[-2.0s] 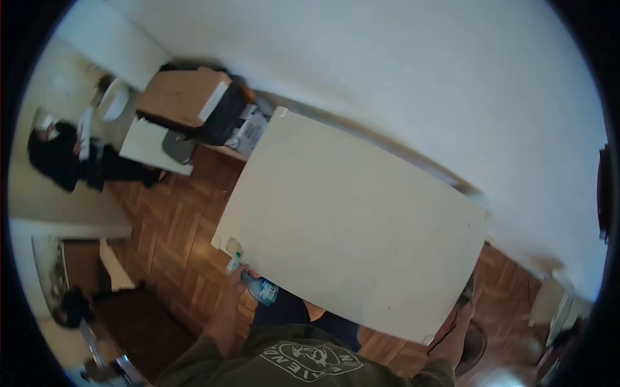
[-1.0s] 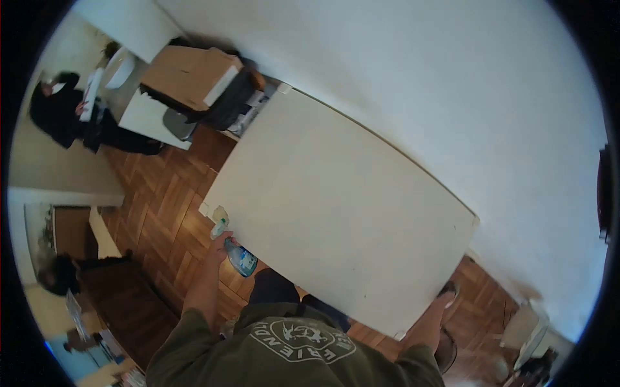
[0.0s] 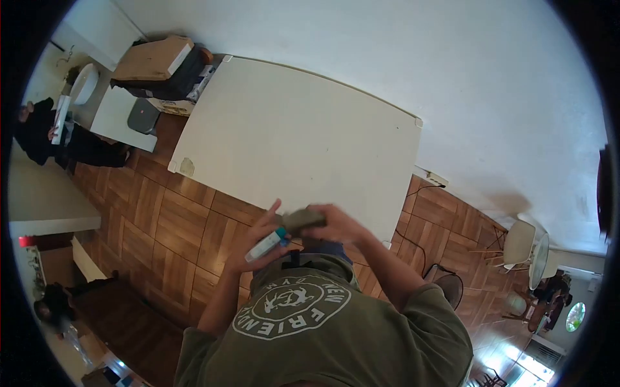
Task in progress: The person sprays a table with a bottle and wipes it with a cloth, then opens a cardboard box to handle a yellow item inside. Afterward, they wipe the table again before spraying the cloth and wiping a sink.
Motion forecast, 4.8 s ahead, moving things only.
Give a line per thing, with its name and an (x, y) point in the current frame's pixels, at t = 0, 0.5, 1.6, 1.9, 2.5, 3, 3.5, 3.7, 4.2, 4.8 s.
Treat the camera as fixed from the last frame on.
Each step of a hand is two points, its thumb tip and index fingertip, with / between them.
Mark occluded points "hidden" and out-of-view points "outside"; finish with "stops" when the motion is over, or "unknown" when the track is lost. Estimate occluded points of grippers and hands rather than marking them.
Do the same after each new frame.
blue spray bottle with white trigger head: (267, 244) (254, 344) (343, 334) (331, 342) (328, 342) (323, 342) (294, 375) (292, 379) (288, 380) (180, 334)
olive green cloth: (302, 221) (277, 315) (293, 219) (349, 245) (324, 235) (350, 246) (305, 348) (311, 344) (290, 368) (188, 302)
left hand: (288, 246)/(289, 230) (265, 342)/(258, 334) (349, 332)/(343, 326) (335, 338)/(329, 333) (333, 339)/(327, 332) (329, 340)/(324, 334) (306, 372)/(295, 366) (304, 375)/(290, 372) (298, 378)/(289, 372) (186, 328)/(180, 323)
right hand: (304, 234)/(301, 223) (290, 304)/(288, 295) (292, 223)/(279, 211) (348, 242)/(337, 232) (324, 234)/(314, 222) (356, 264)/(351, 253) (307, 346)/(311, 337) (305, 346)/(313, 333) (292, 376)/(285, 364) (192, 299)/(190, 294)

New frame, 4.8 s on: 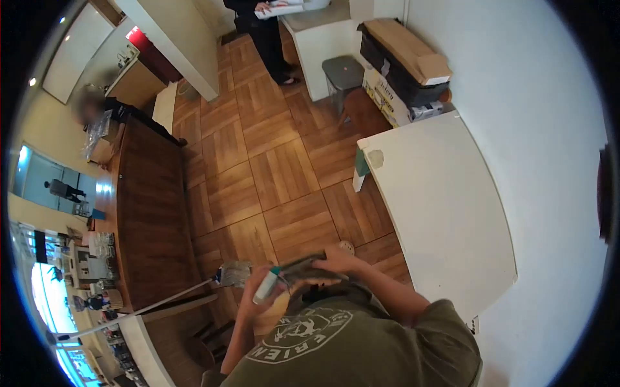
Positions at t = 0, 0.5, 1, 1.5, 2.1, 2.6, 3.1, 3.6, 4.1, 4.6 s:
blue spray bottle with white trigger head: (268, 285) (243, 181) (250, 97) (291, 51) (354, 20) (362, 27) (359, 32) (357, 36) (363, 30) (382, 35)
olive green cloth: (308, 267) (285, 157) (271, 86) (304, 53) (361, 25) (370, 31) (371, 33) (372, 34) (373, 35) (383, 42)
brown cardboard box with black wrapping: (406, 56) (406, 56) (406, 56) (406, 56) (403, 56) (405, 58) (393, 62) (395, 71) (396, 63) (408, 67)
yellow item with dark markings: hidden hidden hidden hidden hidden (401, 26) (401, 26) (399, 46) (395, 41) hidden
left hand: (285, 287)/(280, 276) (253, 179)/(255, 170) (257, 98)/(260, 93) (300, 50)/(300, 48) (364, 22)/(366, 12) (366, 31)/(366, 20) (363, 38)/(369, 30) (360, 42)/(366, 34) (367, 34)/(372, 26) (387, 38)/(396, 34)
right hand: (311, 266)/(307, 259) (264, 161)/(268, 167) (269, 88)/(275, 95) (423, 64)/(441, 75) (405, 39)/(420, 40) (396, 33)/(400, 31) (388, 37)/(392, 39) (423, 68)/(424, 70) (408, 55)/(411, 55) (461, 67)/(476, 77)

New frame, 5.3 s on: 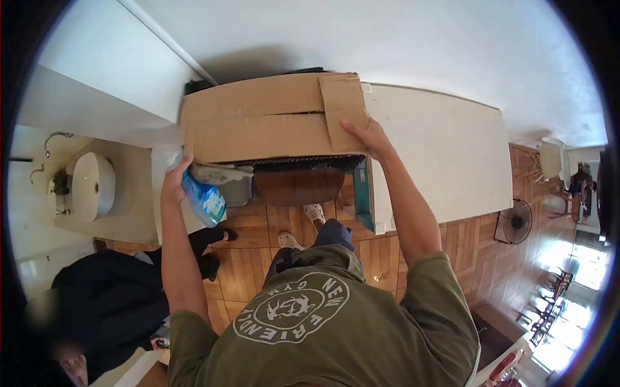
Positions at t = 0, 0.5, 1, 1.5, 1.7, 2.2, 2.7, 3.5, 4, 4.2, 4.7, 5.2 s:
blue spray bottle with white trigger head: (202, 197) (219, 288) (261, 233) (264, 231) (264, 228) (223, 257) (253, 305) (335, 291) (370, 296) (382, 291) (375, 306) (378, 299)
olive green cloth: (221, 175) (236, 275) (271, 225) (258, 228) (251, 229) (230, 234) (274, 283) (428, 203) (442, 120) (352, 109) (445, 117) (366, 130)
brown cardboard box with black wrapping: (274, 120) (278, 230) (300, 192) stops
left hand: (190, 155)/(192, 149) (211, 262)/(206, 250) (251, 211)/(241, 210) (254, 211)/(245, 213) (249, 207)/(249, 211) (228, 246)/(217, 231) (264, 302)/(258, 281) (345, 289)/(341, 274) (377, 290)/(365, 284) (387, 286)/(375, 280) (377, 299)/(364, 294) (383, 295)/(371, 288)
right hand: (345, 122)/(348, 117) (339, 237)/(346, 228) (341, 197)/(358, 192) (336, 156)/(347, 134) (339, 148)/(347, 129) (272, 217)/(270, 211) (285, 278)/(274, 275) (427, 215)/(437, 208) (425, 133)/(432, 124) (360, 117)/(358, 112) (451, 118)/(447, 115) (385, 151)/(374, 142)

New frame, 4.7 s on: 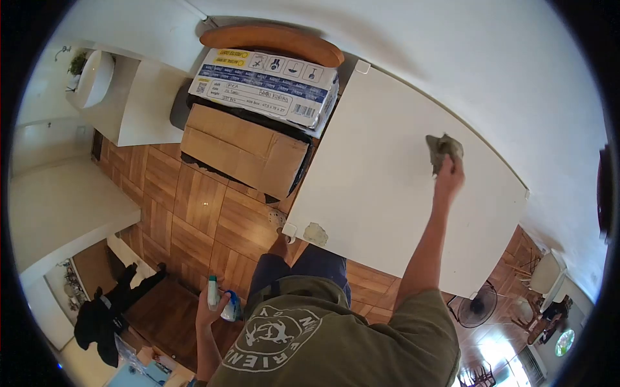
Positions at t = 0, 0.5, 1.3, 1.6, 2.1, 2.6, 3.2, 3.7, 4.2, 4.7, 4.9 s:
blue spray bottle with white trigger head: (223, 300) (224, 296) (205, 296) (201, 299) (200, 302) (201, 298) (202, 298) (202, 299) (211, 285) (250, 301) (289, 308)
olive green cloth: (445, 152) (332, 114) (316, 214) (318, 210) (319, 222) (320, 229) (290, 251) (270, 254) (354, 259) (368, 241) (449, 248)
left hand: (229, 295)/(223, 282) (231, 296)/(226, 282) (213, 295)/(211, 280) (207, 298)/(205, 284) (208, 299)/(206, 285) (209, 297)/(207, 283) (209, 295)/(207, 281) (210, 298)/(210, 284) (219, 284)/(220, 269) (261, 304)/(262, 286) (299, 311)/(300, 292)
right hand: (447, 156)/(448, 151) (341, 149)/(332, 132) (296, 236)/(291, 229) (301, 233)/(298, 227) (299, 237)/(301, 231) (299, 236)/(302, 227) (292, 239)/(295, 235) (278, 246)/(276, 239) (386, 307)/(399, 305) (351, 248)/(355, 232) (436, 251)/(443, 243)

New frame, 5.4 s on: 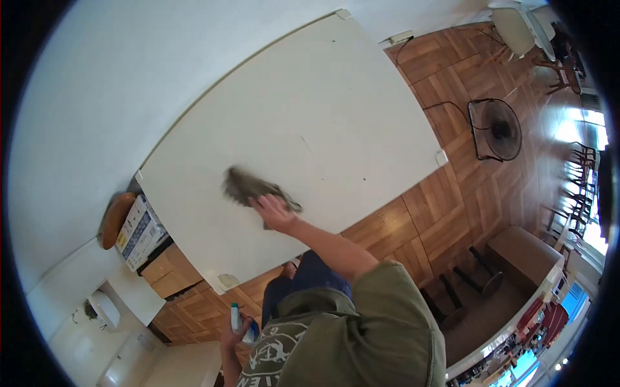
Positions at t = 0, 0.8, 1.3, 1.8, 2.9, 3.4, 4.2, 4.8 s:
blue spray bottle with white trigger head: (243, 324) (243, 311) (246, 324) (248, 322) (243, 377) outside outside outside
olive green cloth: (255, 190) (423, 198) (437, 156) (447, 171) (224, 360) outside outside outside
left hand: (251, 320)/(242, 306) (249, 307)/(243, 293) (255, 318)/(248, 304) (258, 317)/(251, 301) (243, 375)/(228, 371) outside outside outside
right hand: (263, 212)/(254, 202) (437, 185)/(438, 183) (442, 154)/(441, 150) (447, 163)/(453, 158) (223, 350)/(219, 344) (226, 385)/(225, 379) outside outside

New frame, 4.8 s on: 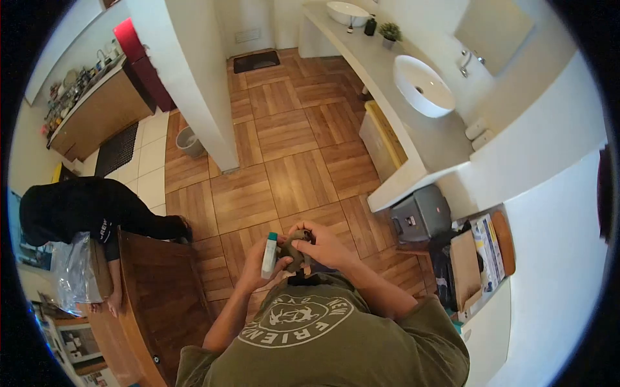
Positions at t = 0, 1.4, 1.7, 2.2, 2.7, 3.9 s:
blue spray bottle with white trigger head: (270, 255) (138, 165) (112, 170) (88, 157) (79, 129) (88, 86)
olive green cloth: (295, 249) (145, 142) (116, 149) (102, 146) (81, 124) (90, 79)
left hand: (290, 261)/(283, 241) (146, 155)/(135, 151) (116, 161)/(109, 159) (90, 152)/(86, 155) (82, 123)/(80, 124) (88, 83)/(90, 83)
right hand: (293, 241)/(294, 235) (138, 138)/(138, 141) (112, 141)/(112, 143) (104, 145)/(108, 147) (83, 123)/(84, 126) (93, 75)/(91, 74)

